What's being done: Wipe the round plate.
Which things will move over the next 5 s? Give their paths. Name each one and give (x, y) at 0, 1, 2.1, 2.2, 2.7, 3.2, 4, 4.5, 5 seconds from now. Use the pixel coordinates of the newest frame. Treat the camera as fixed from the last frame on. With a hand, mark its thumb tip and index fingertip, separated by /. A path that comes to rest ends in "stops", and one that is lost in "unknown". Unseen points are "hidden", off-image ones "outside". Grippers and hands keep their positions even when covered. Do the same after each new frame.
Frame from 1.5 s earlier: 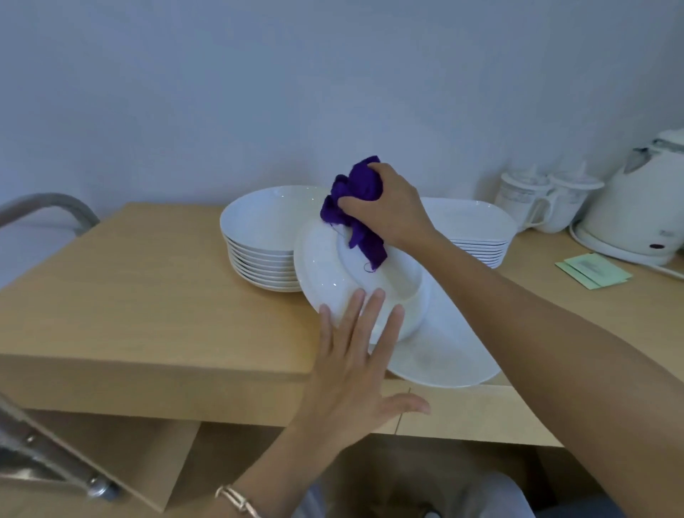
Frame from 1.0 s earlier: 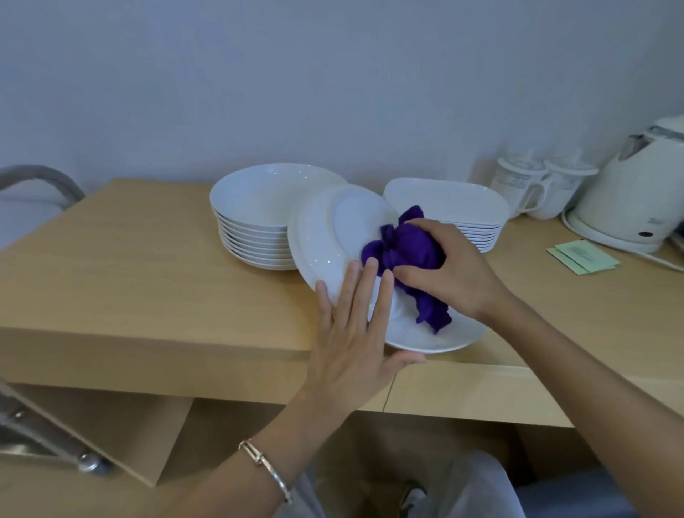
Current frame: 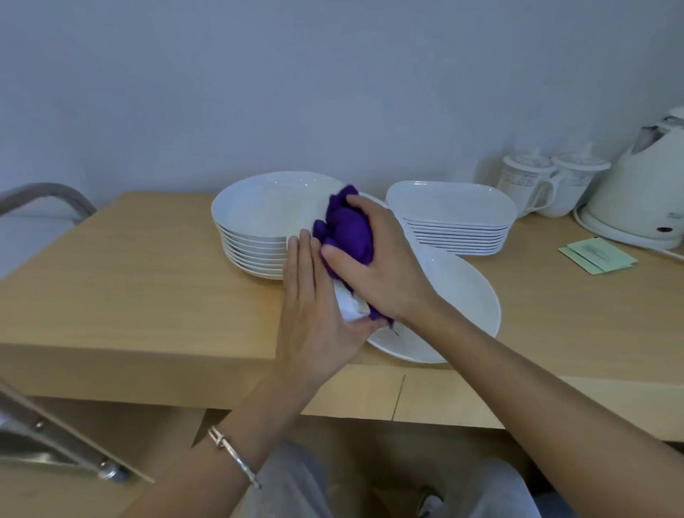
purple cloth: (348, 235) (408, 273) (424, 288) (422, 288) (416, 288) (416, 289) (412, 267) (375, 279) (388, 319)
round white plate: (363, 262) (351, 258) (399, 156) (389, 134) (281, 186) (280, 197) stops
round white plate: (438, 299) (438, 299) (438, 299) (438, 299) (438, 299) (438, 299) (405, 298) (415, 296) (409, 289)
left hand: (387, 315)/(315, 233) (335, 264)/(294, 234) (393, 129)/(402, 127) (377, 105)/(380, 102) (308, 206)/(300, 200) (312, 224)/(307, 220) (405, 346)/(360, 247) (406, 343)/(363, 249) (407, 351)/(363, 252)
right hand: (325, 248)/(343, 205) (382, 279)/(400, 248) (404, 299)/(417, 265) (404, 300)/(417, 264) (399, 300)/(414, 269) (400, 299)/(410, 265) (414, 275)/(406, 244) (361, 281)/(359, 278) (378, 322)/(356, 301)

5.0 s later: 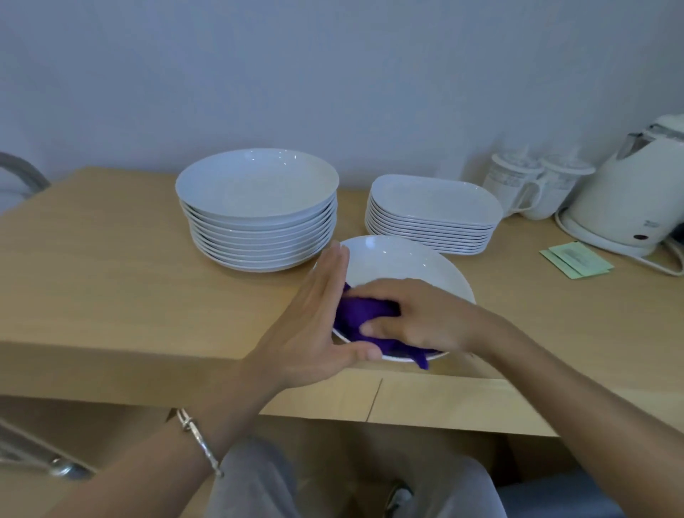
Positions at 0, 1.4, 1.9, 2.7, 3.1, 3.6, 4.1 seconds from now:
purple cloth: (369, 319) (442, 289) (527, 214) (444, 271) (402, 279) (397, 243) (440, 321)
round white plate: (395, 294) (414, 318) (464, 273) (423, 316) (408, 317) (409, 320) (399, 318)
left hand: (387, 354)/(345, 247) (415, 378)/(386, 352) (402, 204)/(407, 247) (414, 368)/(355, 267) (406, 357)/(358, 278) (391, 370)/(349, 279) (409, 357)/(344, 273)
right hand: (358, 322)/(336, 299) (428, 277)/(437, 254) (544, 175)/(552, 156) (425, 267)/(440, 243) (383, 289)/(388, 246) (388, 244)/(385, 227) (416, 353)/(436, 294)

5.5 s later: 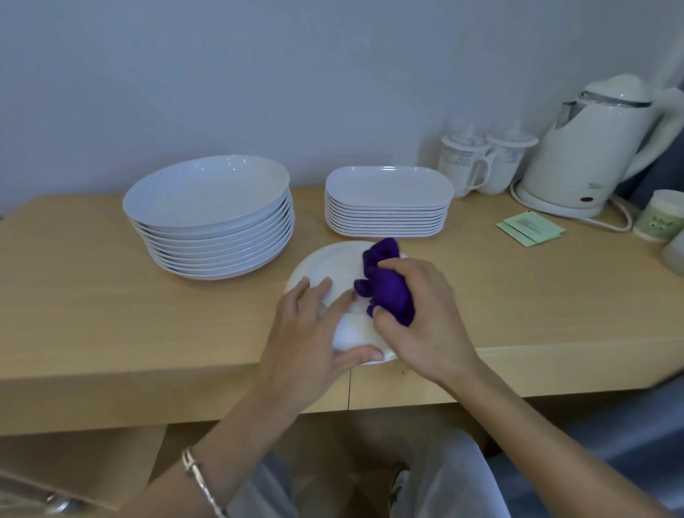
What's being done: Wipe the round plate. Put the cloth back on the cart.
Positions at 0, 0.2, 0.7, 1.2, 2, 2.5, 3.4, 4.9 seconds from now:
purple cloth: (386, 285) (382, 281) (352, 254) (408, 200) (296, 162) (290, 183) (309, 144) outside
round white plate: (351, 301) (347, 304) (356, 312) (363, 281) (193, 168) (214, 188) (206, 190) (206, 190)
left hand: (383, 341)/(349, 297) (389, 363)/(340, 308) (345, 397)/(355, 330) (325, 324)/(347, 263) (145, 182)/(118, 156) (142, 201)/(125, 201) (317, 99)/(321, 100) unknown
right hand: (375, 312)/(376, 265) (371, 300)/(375, 260) (344, 269)/(343, 235) (401, 196)/(401, 170) (292, 174)/(289, 148) (285, 193)/(284, 165) (310, 90)/(316, 90) unknown

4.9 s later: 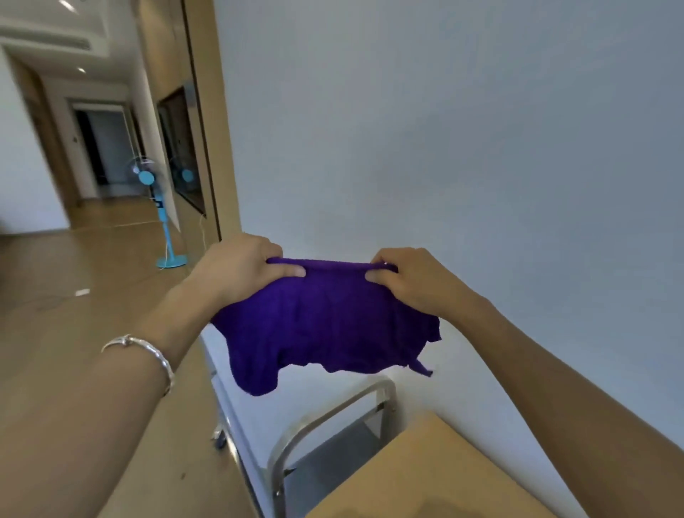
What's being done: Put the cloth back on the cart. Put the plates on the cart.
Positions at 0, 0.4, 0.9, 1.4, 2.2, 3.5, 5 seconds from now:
purple cloth: (326, 318) (231, 273) (224, 269) (215, 300) (236, 301) stops
left hand: (307, 264)/(275, 281) (192, 223)/(172, 236) (194, 225)/(177, 229) (201, 253)/(194, 254) (256, 214)/(263, 200) (262, 342)/(312, 316) outside
right hand: (365, 269)/(364, 277) (239, 229)/(247, 243) (227, 229)/(232, 239) (218, 259)/(220, 259) (258, 213)/(271, 207) (199, 416)/(223, 447) outside

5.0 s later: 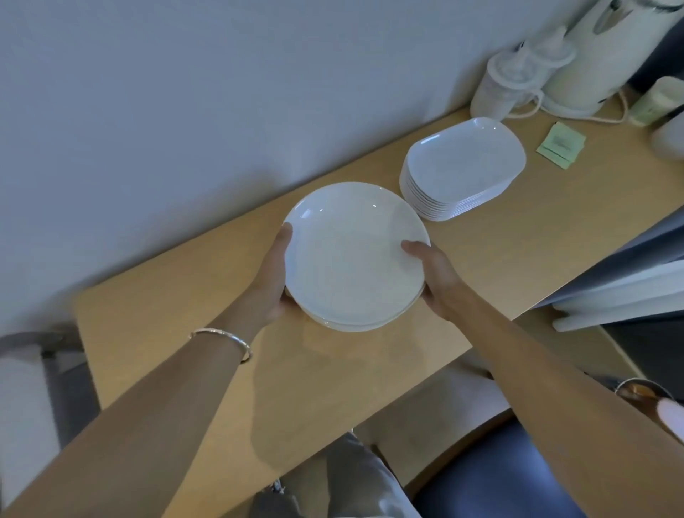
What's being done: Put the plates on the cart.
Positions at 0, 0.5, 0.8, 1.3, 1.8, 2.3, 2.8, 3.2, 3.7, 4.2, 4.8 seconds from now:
round white plate: (356, 253) (215, 242) outside outside outside outside stops
stack of round white plates: (356, 262) (222, 254) outside outside outside outside stops
stack of oblong white plates: (463, 168) (463, 168) (463, 168) (463, 168) (463, 168) (463, 168) (463, 168) (463, 168) (464, 167) (443, 181) (298, 214)
left hand: (290, 226)/(319, 240) (78, 225)/(143, 234) outside outside outside outside unknown
right hand: (399, 246)/(394, 237) (278, 211)/(272, 212) outside outside outside outside outside/(42, 133) (577, 202)/(626, 153) (511, 155)/(530, 125) (489, 142)/(489, 142) (345, 159)/(344, 152)

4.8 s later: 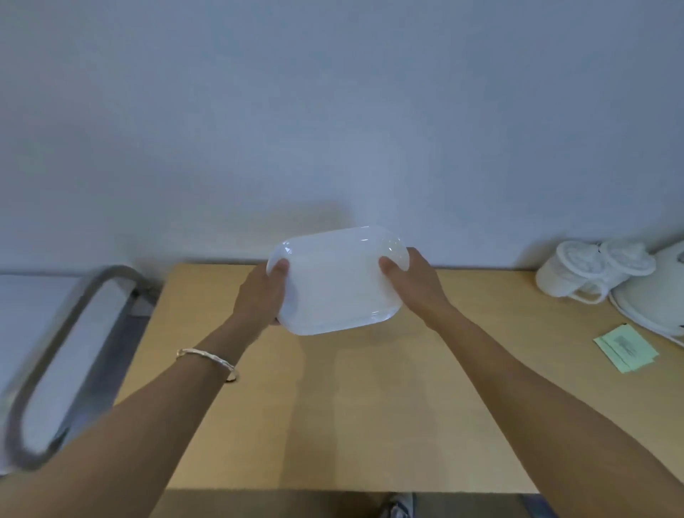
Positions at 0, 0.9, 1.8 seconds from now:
stack of oblong white plates: (338, 280) outside outside
left hand: (281, 260)/(285, 267) outside outside
right hand: (385, 256)/(390, 252) outside outside/(21, 337)

